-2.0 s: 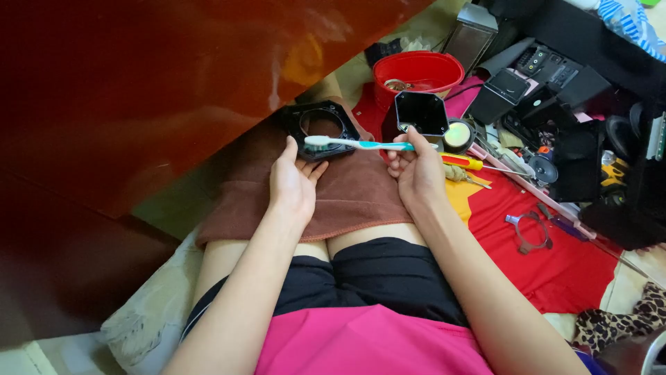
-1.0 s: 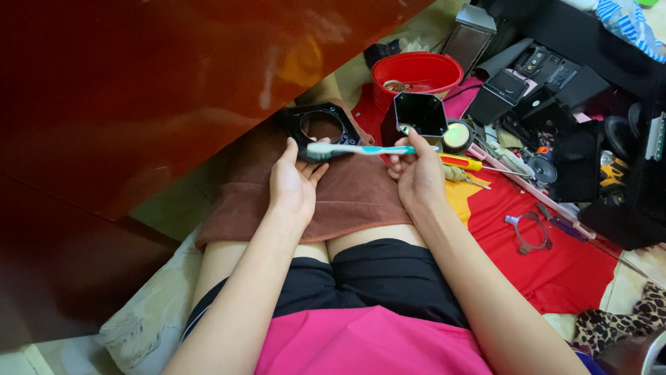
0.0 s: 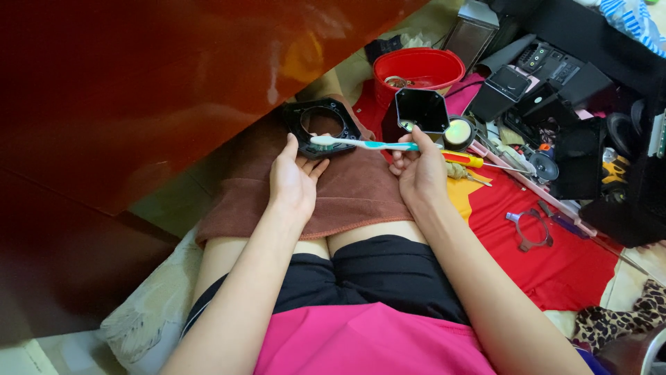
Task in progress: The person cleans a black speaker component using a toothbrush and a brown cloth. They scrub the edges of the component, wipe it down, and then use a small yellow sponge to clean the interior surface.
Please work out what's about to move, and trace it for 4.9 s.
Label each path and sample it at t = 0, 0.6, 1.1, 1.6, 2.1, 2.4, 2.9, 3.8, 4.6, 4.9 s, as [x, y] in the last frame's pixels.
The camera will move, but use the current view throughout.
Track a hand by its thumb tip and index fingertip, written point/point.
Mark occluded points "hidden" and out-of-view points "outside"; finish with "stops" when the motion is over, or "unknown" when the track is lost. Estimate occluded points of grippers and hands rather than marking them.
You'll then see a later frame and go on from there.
white and teal toothbrush: [374, 145] [376, 149] [375, 147] [377, 148] [378, 149] [379, 129] [372, 163] [377, 161] [384, 157] [371, 158]
right hand: [418, 122]/[403, 138] [419, 123]/[405, 140] [420, 123]/[405, 140] [420, 125]/[405, 141] [422, 126]/[406, 142] [427, 125]/[405, 133] [386, 169]/[371, 176] [376, 180]/[360, 191] [384, 176]/[368, 186] [371, 181]/[358, 190]

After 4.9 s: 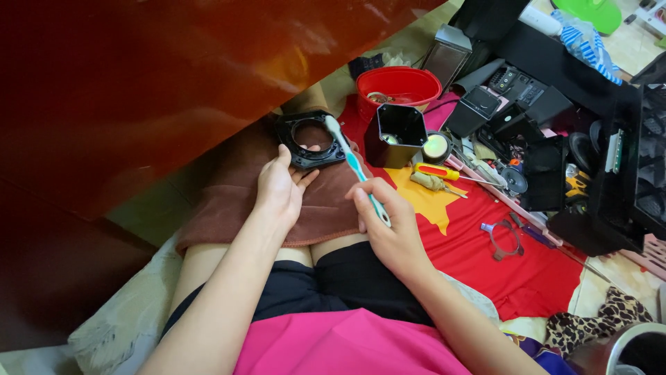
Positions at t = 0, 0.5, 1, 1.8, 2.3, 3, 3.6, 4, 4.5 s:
black speaker faceplate: [311, 139] [319, 144] [320, 145] [320, 144] [322, 147] [325, 146] [477, 139] [500, 175] [500, 187]
white and teal toothbrush: [356, 168] [369, 167] [370, 167] [349, 169] [356, 158] [340, 167] [586, 186] outside outside
left hand: [276, 141]/[298, 144] [282, 140]/[303, 143] [284, 141]/[303, 145] [285, 140]/[303, 146] [286, 144]/[305, 149] [290, 141]/[307, 148] [461, 128]/[474, 141] [483, 168]/[494, 175] [486, 183]/[496, 193]
right hand: [356, 190]/[343, 198] [368, 184]/[354, 192] [371, 184]/[356, 193] [351, 194]/[336, 195] [359, 173]/[343, 172] [348, 183]/[331, 173] [569, 166]/[566, 169] outside outside/[653, 269]

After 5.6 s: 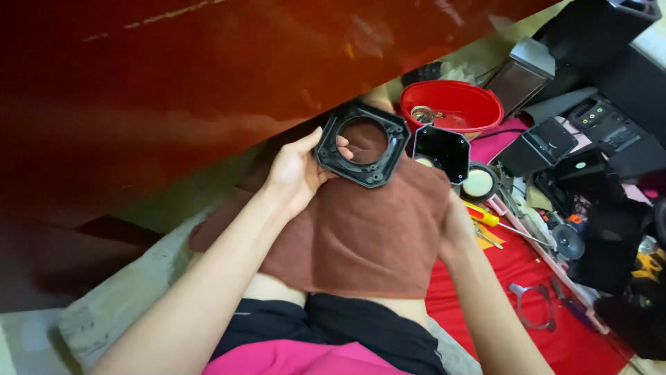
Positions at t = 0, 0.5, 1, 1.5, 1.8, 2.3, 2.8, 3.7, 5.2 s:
black speaker faceplate: [361, 144] [379, 164] hidden hidden hidden hidden hidden hidden hidden
brown cloth: [349, 221] [367, 228] [338, 224] [348, 212] [346, 212] [345, 209] [346, 208] [347, 206] [350, 230]
left hand: [316, 125]/[341, 137] [350, 147]/[371, 161] [348, 150]/[360, 159] [367, 141]/[378, 154] [369, 142]/[380, 153] [366, 137]/[381, 151] [368, 145]/[376, 155] [363, 143]/[381, 157] [340, 141]/[368, 172]
right hand: [451, 168]/[423, 175] [433, 174]/[419, 172] [347, 153]/[339, 144] [362, 146]/[361, 148] [361, 142]/[367, 150] [378, 137]/[386, 140] [362, 141]/[373, 146] [392, 141]/[390, 142] [354, 173]/[369, 143]

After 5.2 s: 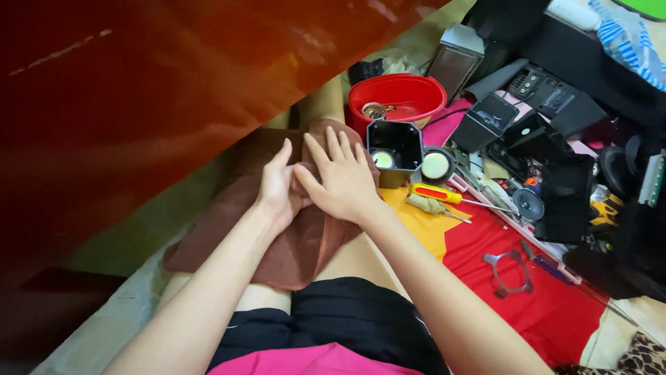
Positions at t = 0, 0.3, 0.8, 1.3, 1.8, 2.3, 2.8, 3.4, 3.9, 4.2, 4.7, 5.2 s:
black speaker faceplate: hidden hidden [323, 159] [319, 150] [304, 147] [310, 174] [298, 190] [286, 205] [278, 194] [271, 186] stops
brown cloth: [307, 224] [305, 224] [308, 208] [250, 193] [334, 205] [318, 223] [291, 241] [215, 215] [259, 206] stops
left hand: [283, 142]/[318, 167] [281, 134]/[320, 159] [312, 141]/[323, 156] [343, 189]/[329, 171] [327, 185]/[305, 175] [331, 214]/[317, 192] [297, 227]/[248, 163] [285, 213]/[254, 148] [281, 214]/[272, 154] [379, 287]/[374, 284] [373, 278]/[372, 261] [361, 239]/[367, 224]
right hand: [297, 168]/[309, 138] [302, 153]/[294, 143] [358, 125]/[347, 123] [383, 144]/[357, 146] [394, 163]/[387, 159] [396, 140]/[377, 128] [264, 193]/[261, 151] [266, 142]/[283, 116] [329, 250]/[326, 211] [393, 338]/[398, 308] [392, 274]/[391, 268] [421, 298]/[421, 298]

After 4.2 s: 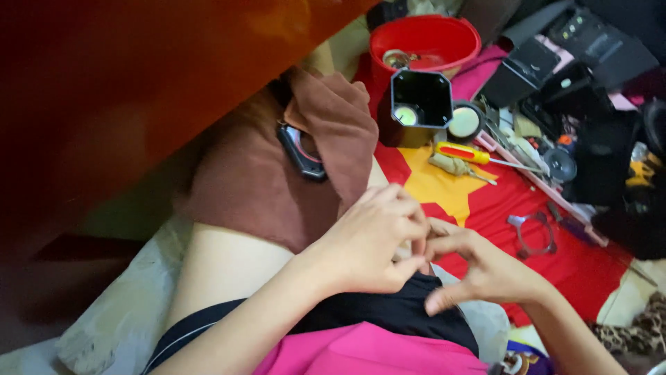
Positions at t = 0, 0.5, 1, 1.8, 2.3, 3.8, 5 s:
brown cloth: [281, 172] [281, 172] [281, 172] [281, 172] [281, 172] [284, 164] [305, 142]
left hand: [416, 261]/[410, 257] [402, 249]/[401, 231] [392, 209]/[402, 193] [379, 193]/[386, 172] [314, 224]/[295, 207] [230, 173]/[208, 212] [293, 138]/[258, 142]
right hand: [425, 312]/[429, 282] [415, 245]/[416, 238] [438, 267]/[439, 268] [422, 224]/[421, 214] [438, 205]/[444, 191] [311, 165]/[318, 135] [336, 183]/[346, 151]

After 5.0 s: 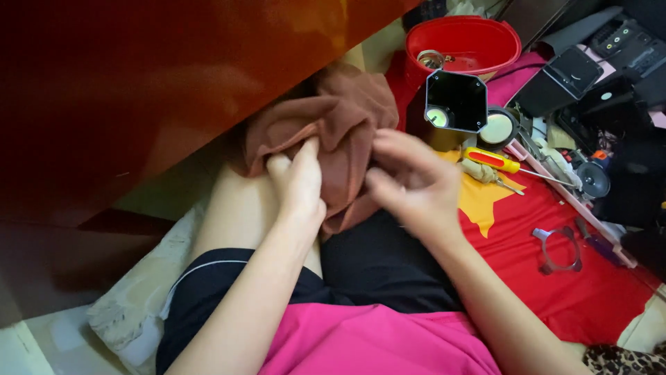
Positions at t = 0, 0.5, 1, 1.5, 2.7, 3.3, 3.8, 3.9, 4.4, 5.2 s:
brown cloth: [331, 135] [352, 153] [346, 154] [332, 145] [321, 147] stops
left hand: [320, 131]/[285, 134] [332, 146]/[310, 136] [327, 146]/[295, 140] [292, 165]/[297, 149] [323, 152]/[323, 140] [325, 156]/[327, 139] [322, 157]/[324, 147] [322, 157]/[326, 145] [323, 157]/[329, 147] [324, 151]/[329, 147]
right hand: [359, 176]/[371, 145] [396, 144]/[434, 134] [380, 138]/[390, 147] [353, 171]/[340, 167] [308, 100]/[325, 126] stops

